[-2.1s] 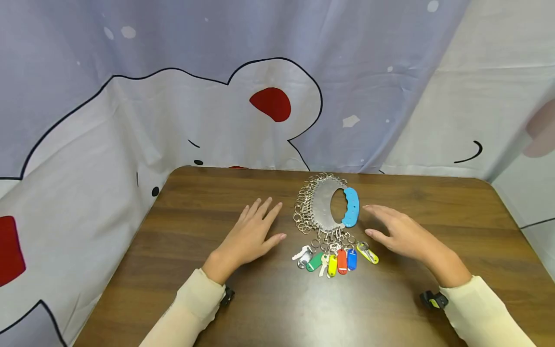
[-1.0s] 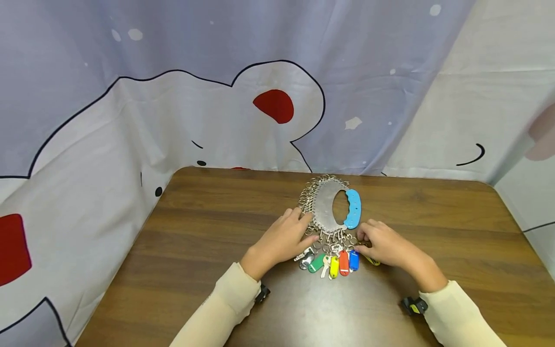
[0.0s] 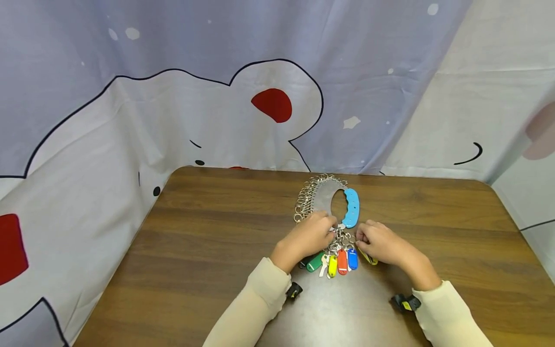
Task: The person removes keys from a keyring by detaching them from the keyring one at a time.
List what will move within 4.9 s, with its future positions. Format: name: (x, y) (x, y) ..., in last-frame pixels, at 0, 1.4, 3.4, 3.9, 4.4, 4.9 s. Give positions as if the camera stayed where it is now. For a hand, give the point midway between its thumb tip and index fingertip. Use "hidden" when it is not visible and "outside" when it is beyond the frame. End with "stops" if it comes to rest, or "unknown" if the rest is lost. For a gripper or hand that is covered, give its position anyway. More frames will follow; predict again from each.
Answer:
key with yellow tag: (369, 255) (365, 249) (352, 245) stops
left hand: (332, 230) (345, 233) (344, 225) (343, 225) (340, 227) (339, 228)
right hand: (354, 240) (353, 234) (348, 229) (346, 227) stops

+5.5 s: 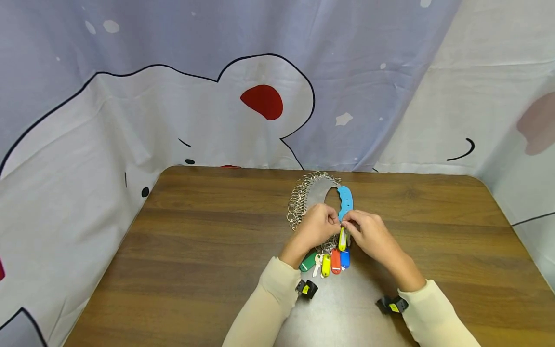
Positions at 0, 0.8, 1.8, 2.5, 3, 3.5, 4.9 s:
key with yellow tag: (343, 238) (342, 239) (342, 238) (342, 238) (342, 238) (343, 237) (367, 213)
left hand: (332, 226) (335, 225) (337, 225) (336, 226) (336, 225) (338, 228) (344, 234)
right hand: (337, 222) (338, 222) (339, 221) (339, 222) (340, 221) (342, 220) (366, 204)

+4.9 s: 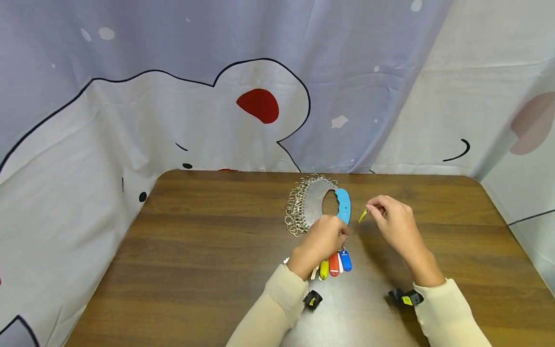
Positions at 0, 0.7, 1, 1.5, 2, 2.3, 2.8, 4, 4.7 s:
key with yellow tag: (364, 215) (398, 192) (412, 181) (431, 180) (423, 184) (414, 185) hidden (412, 188) (412, 188)
left hand: (342, 236) (319, 213) (309, 209) (295, 212) (289, 219) (287, 221) (289, 228) (298, 217) (317, 223)
right hand: (363, 206) (397, 184) (411, 173) (430, 172) (416, 178) (405, 183) (397, 186) (346, 226) (339, 246)

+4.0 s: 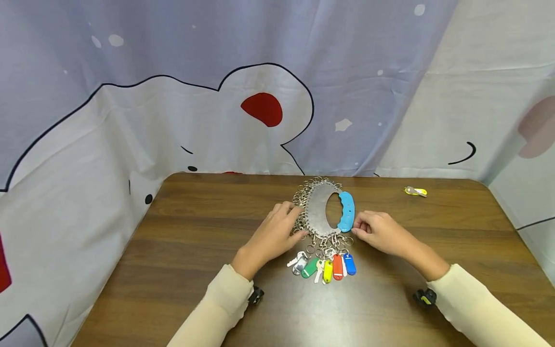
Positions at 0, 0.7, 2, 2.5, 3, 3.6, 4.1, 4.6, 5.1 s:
key with blue tag: (349, 264) (349, 264) (344, 252) (347, 247) (344, 246) stops
left hand: (301, 220) (321, 226) (336, 239) stops
right hand: (349, 229) (342, 249) (340, 237) (342, 233) stops

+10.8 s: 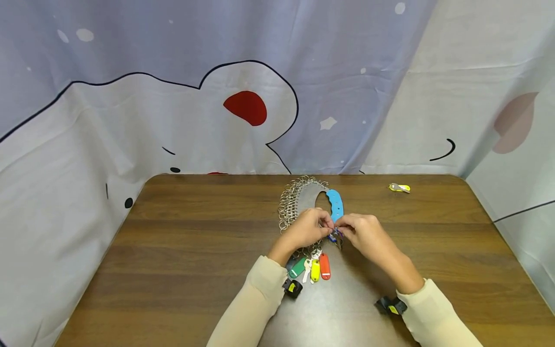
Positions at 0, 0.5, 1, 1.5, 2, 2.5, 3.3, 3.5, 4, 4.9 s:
left hand: (327, 228) (326, 227) (325, 229) (323, 233) (322, 235) (323, 232) (322, 234) stops

